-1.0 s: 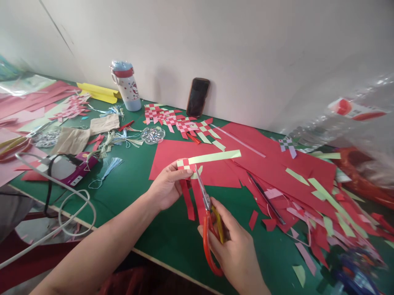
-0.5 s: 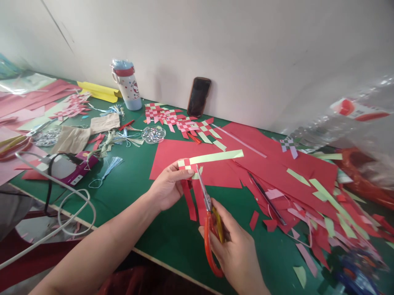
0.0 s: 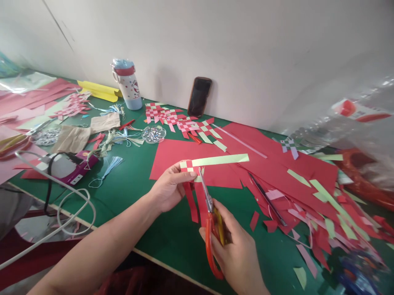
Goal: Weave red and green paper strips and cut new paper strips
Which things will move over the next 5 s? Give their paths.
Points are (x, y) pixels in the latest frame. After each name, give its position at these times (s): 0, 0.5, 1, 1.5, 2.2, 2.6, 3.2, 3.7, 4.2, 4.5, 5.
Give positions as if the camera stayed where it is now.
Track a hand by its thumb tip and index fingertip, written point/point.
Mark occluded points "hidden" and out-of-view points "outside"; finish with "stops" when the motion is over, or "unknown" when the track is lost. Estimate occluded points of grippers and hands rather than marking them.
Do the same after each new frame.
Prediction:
scissors with orange and yellow handles: (211, 215) (211, 214) (211, 214) (211, 214) (218, 215) (259, 237) (302, 280) (284, 293) outside outside outside
woven red and green paper strips: (190, 167) (189, 167) (190, 167) (190, 167) (188, 166) (189, 170) (193, 177) (190, 175) (199, 193) (205, 203) (204, 205)
left hand: (198, 173)/(193, 171) (198, 172)/(194, 170) (198, 173)/(193, 172) (198, 173)/(194, 171) (196, 170)/(192, 167) (192, 166)/(189, 169) (199, 177)/(195, 174) (197, 172)/(196, 174) (205, 187)/(201, 194) (211, 200)/(208, 206) (211, 203)/(210, 208)
right hand: (204, 225)/(212, 201) (203, 225)/(212, 201) (204, 224)/(212, 201) (205, 224)/(211, 202) (210, 226)/(220, 203) (245, 248)/(257, 224) outside/(287, 262) unknown

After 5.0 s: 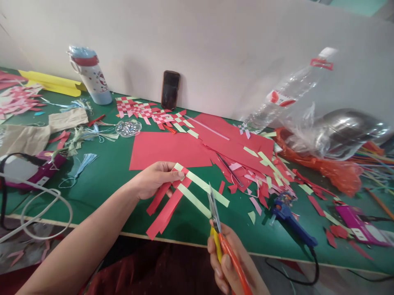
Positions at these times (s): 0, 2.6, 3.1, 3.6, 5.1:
scissors with orange and yellow handles: (219, 234) (204, 243) (199, 248) (193, 254) (190, 239)
woven red and green paper strips: (180, 177) (179, 175) (172, 161) (182, 174) (182, 172)
left hand: (185, 174)/(185, 179) (183, 170)/(181, 175) (176, 157)/(171, 161) (186, 170)/(183, 171) (187, 169)/(182, 172)
right hand: (224, 248)/(211, 223) (208, 264)/(197, 239) unknown

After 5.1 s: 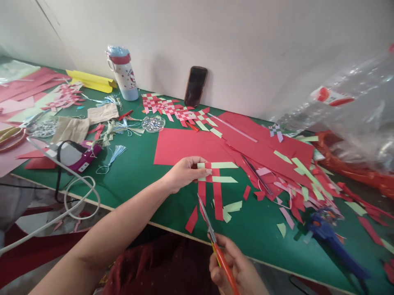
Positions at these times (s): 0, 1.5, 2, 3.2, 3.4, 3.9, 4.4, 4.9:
scissors with orange and yellow handles: (214, 241) (257, 247) (243, 239) (257, 200) (256, 199) (263, 204) stops
woven red and green paper strips: (209, 173) (203, 167) (208, 174) (199, 162) (196, 164) (200, 175) (171, 174) (171, 174)
red and green paper offcuts: (227, 211) (227, 211) (227, 211) (227, 211) (227, 211) (227, 211) (208, 211) (191, 213)
left hand: (215, 170)/(208, 172) (208, 165)/(200, 168) (215, 172)/(208, 173) (206, 159)/(197, 162) (207, 161)/(201, 164) (214, 171)/(208, 175) (165, 181)/(168, 169) (172, 218)/(179, 211)
right hand: (213, 264)/(208, 238) (254, 278)/(248, 232) (250, 275)/(236, 229) (259, 213)/(264, 199) (259, 210)/(261, 200) (217, 175)/(212, 179) (212, 215)/(225, 192) (197, 215)/(190, 204)

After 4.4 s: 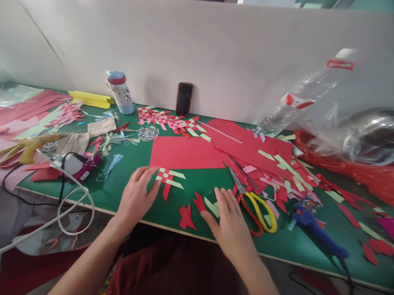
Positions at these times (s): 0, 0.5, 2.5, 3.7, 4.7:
woven red and green paper strips: (166, 176) (166, 176) (166, 176) (166, 176) (192, 165)
red and green paper offcuts: (200, 206) (184, 208) hidden hidden hidden
left hand: (160, 182)/(162, 172) (167, 215)/(173, 208) (159, 198)/(165, 196) (163, 175)/(164, 171) (197, 156)/(191, 148)
right hand: (204, 211)/(215, 190) (190, 211)/(184, 203) (293, 153)/(296, 151) (224, 203)/(219, 194) (214, 162)/(210, 170)

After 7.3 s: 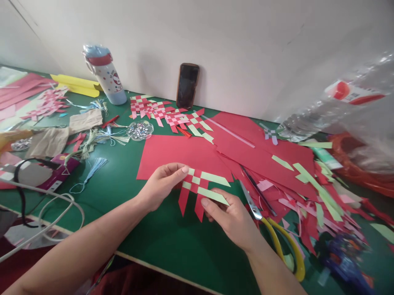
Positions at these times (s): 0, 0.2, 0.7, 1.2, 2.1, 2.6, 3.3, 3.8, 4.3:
woven red and green paper strips: (194, 182) (192, 185) (190, 220) stops
clear round container of googly eyes: (140, 130) (140, 130) (140, 130) (140, 130) (140, 130) (143, 125) (202, 189) (197, 194) (198, 198)
left hand: (190, 167)/(193, 175) (190, 170)/(185, 176) (179, 198)/(187, 191) (178, 226)/(191, 206) (149, 134)/(131, 112) (151, 132)/(131, 114) (197, 208)/(202, 165) (196, 210)/(204, 168) (197, 214)/(207, 172)
right hand: (202, 198)/(203, 205) (207, 193)/(206, 202) (253, 174)/(241, 177) (227, 189)/(217, 192) (221, 189)/(216, 190) (220, 190)/(215, 192) (217, 188)/(214, 182) (211, 191)/(208, 180) (209, 192)/(206, 185)

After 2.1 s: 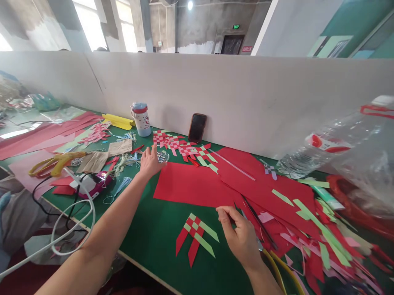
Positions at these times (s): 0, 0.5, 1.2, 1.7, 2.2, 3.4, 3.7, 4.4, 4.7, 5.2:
clear round container of googly eyes: (162, 157) (162, 155) (204, 209) (201, 211) (201, 215) (203, 216) (203, 217) (203, 215) (202, 213) (202, 209)
left hand: (165, 162)/(155, 144) (167, 160)/(154, 146) (201, 228)/(206, 190) (200, 230)/(207, 192) (201, 234)/(209, 195) (202, 237)/(210, 196) (202, 239)/(211, 197) (202, 236)/(210, 195) (200, 230)/(208, 192) (203, 228)/(206, 190)
right hand: (220, 211)/(217, 213) (220, 212)/(217, 214) (218, 211)/(215, 206) (213, 214)/(211, 204) (212, 215)/(210, 209) (209, 218)/(206, 211) (210, 217)/(206, 208) (212, 217)/(209, 212) (211, 218)/(207, 215) (214, 216)/(210, 212)

